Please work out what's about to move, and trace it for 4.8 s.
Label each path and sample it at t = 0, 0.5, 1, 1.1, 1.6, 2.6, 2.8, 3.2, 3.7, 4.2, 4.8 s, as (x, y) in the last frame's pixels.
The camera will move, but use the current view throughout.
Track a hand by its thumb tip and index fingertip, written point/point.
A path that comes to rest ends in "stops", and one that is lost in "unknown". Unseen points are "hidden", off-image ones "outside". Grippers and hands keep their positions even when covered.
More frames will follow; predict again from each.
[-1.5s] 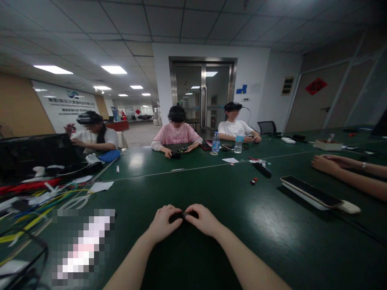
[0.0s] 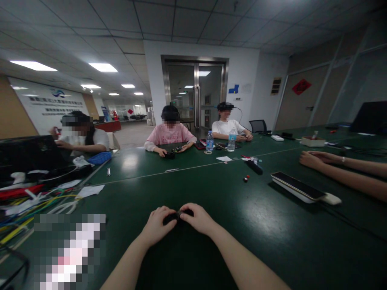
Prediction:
small USB receiver: (179, 213) (188, 201) (200, 192) (201, 192) (202, 191) (203, 192) (202, 191) (196, 193) (180, 211) (180, 217) (180, 214)
right hand: (182, 215)/(181, 212) (190, 202)/(189, 196) (202, 192)/(200, 191) (204, 192)/(201, 191) (205, 191)/(203, 191) (205, 192)/(203, 191) (205, 192)/(202, 191) (197, 195)/(196, 193) (183, 213)/(181, 208) (182, 221)/(180, 216) (187, 206)/(182, 206)

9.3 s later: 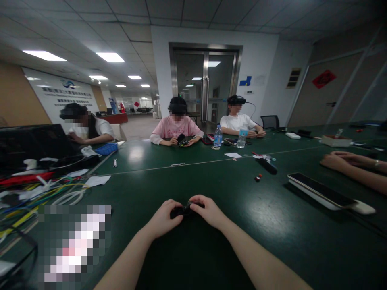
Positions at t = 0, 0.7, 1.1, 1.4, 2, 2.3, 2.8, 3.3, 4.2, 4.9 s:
small USB receiver: (188, 205) (197, 196) (199, 193) (201, 190) (204, 190) (204, 190) (201, 190) (185, 207) hidden hidden
right hand: (191, 206)/(189, 201) (199, 195)/(197, 191) (203, 192)/(200, 188) (204, 190)/(203, 185) (207, 189)/(203, 186) (207, 189)/(203, 185) (203, 191)/(200, 187) (189, 211)/(185, 204) (188, 212)/(182, 207) (188, 214)/(182, 209)

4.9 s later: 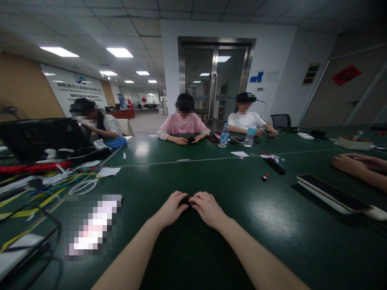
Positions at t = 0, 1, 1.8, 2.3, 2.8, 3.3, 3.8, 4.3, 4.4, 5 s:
right hand: (194, 206)/(188, 202) (204, 195)/(197, 191) (206, 196)/(197, 192) (206, 197)/(197, 192) (196, 208)/(191, 199) stops

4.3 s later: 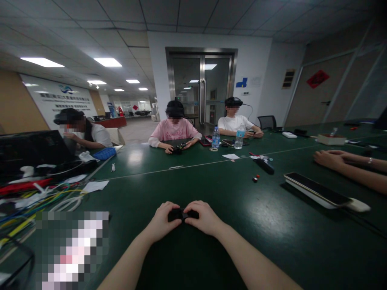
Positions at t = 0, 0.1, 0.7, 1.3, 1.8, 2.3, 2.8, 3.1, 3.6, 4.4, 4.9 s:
small USB receiver: (184, 214) (184, 214) (184, 213) (184, 214) (184, 215) (184, 214) (183, 214) (186, 209) (194, 199) (204, 189) (203, 189)
right hand: (187, 221)/(185, 214) (187, 221)/(185, 213) (188, 219)/(185, 212) (187, 221)/(185, 213) (187, 221)/(184, 214) (187, 220)/(184, 213) (187, 219)/(184, 212) (188, 213)/(186, 208) (195, 201)/(193, 194) (206, 191)/(205, 187) (206, 191)/(204, 187)

